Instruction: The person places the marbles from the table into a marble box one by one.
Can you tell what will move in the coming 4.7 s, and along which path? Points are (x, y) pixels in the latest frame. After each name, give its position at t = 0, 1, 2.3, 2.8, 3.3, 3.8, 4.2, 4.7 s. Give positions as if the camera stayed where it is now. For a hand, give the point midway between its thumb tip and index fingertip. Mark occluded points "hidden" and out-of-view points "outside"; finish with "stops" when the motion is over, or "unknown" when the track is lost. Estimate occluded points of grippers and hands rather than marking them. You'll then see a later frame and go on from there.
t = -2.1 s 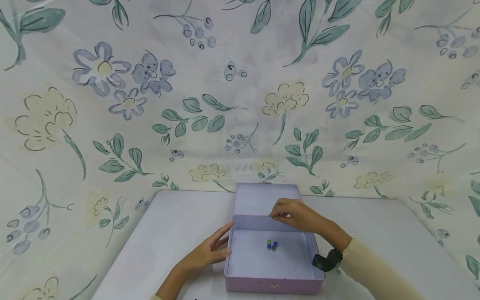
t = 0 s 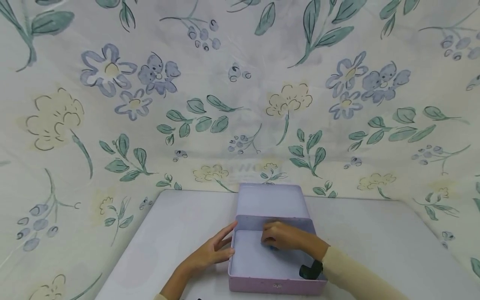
right hand: (251, 241) (251, 243) (309, 232) (314, 246) (312, 253) (309, 257) (310, 259) (310, 255)

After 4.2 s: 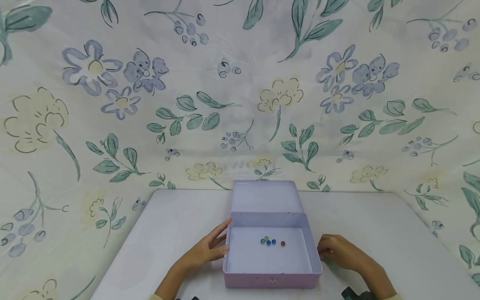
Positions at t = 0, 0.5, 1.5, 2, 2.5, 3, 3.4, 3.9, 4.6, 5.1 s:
blue glass marble: hidden hidden (316, 222) (294, 219) (276, 221) (264, 226) (260, 229) (260, 235) (262, 237) hidden
right hand: (304, 254) (304, 250) (302, 223) (282, 221) (264, 224) (250, 227) (248, 230) (248, 235) (249, 237) (250, 239)

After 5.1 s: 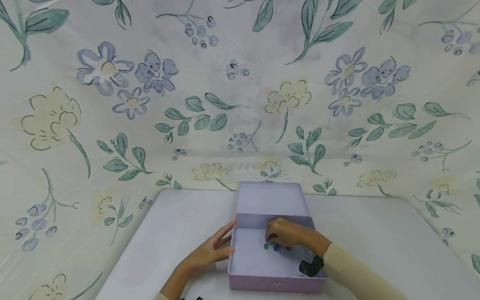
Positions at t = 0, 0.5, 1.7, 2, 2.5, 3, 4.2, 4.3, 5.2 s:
blue glass marble: (337, 258) (337, 258) (337, 258) (337, 258) (337, 258) hidden (337, 248) (336, 247) (317, 229)
right hand: (255, 240) (254, 241) (295, 223) (307, 229) (320, 247) (319, 258) (323, 249) (322, 247) (303, 229)

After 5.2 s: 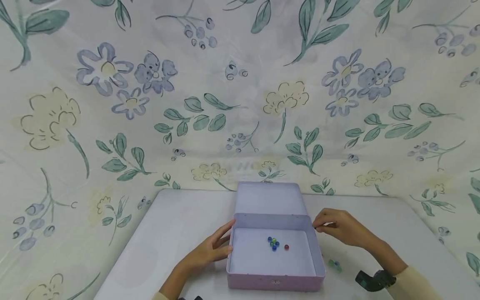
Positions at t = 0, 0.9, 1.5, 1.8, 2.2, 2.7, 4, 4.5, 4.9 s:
blue glass marble: (315, 228) (281, 221) (264, 232) (263, 233) (263, 236) (265, 238) hidden (269, 241) (269, 241)
right hand: (302, 228) (269, 224) (253, 233) (252, 234) (252, 235) (252, 236) (253, 241) (252, 236) (261, 225)

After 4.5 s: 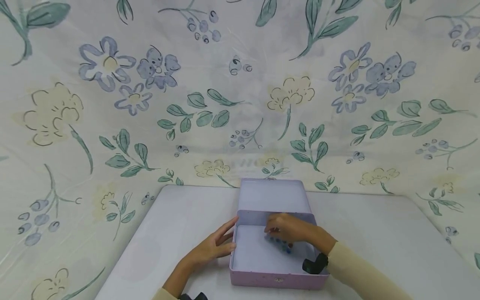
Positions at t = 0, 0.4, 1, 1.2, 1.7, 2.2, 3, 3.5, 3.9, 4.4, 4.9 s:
teal-green glass marble: hidden hidden (336, 261) (336, 261) (336, 261) (336, 261) (334, 261) (333, 248) (329, 237) (317, 230) (299, 226)
right hand: (255, 233) (264, 223) (302, 224) (307, 226) (316, 239) (319, 254) (319, 259) (321, 248) (316, 238) (303, 231) (285, 228)

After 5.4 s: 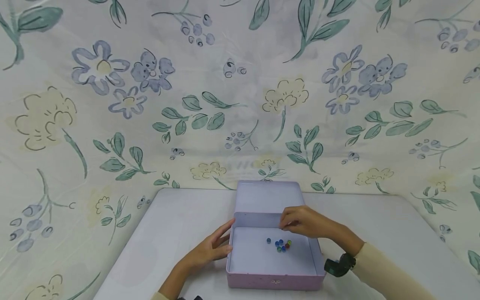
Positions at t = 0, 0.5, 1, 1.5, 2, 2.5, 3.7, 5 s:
teal-green glass marble: (282, 227) (272, 231) (269, 232) (270, 234) (270, 235) (271, 237) stops
right hand: (269, 229) (261, 232) (258, 233) (258, 235) (257, 235) (258, 238) (258, 236) (305, 227)

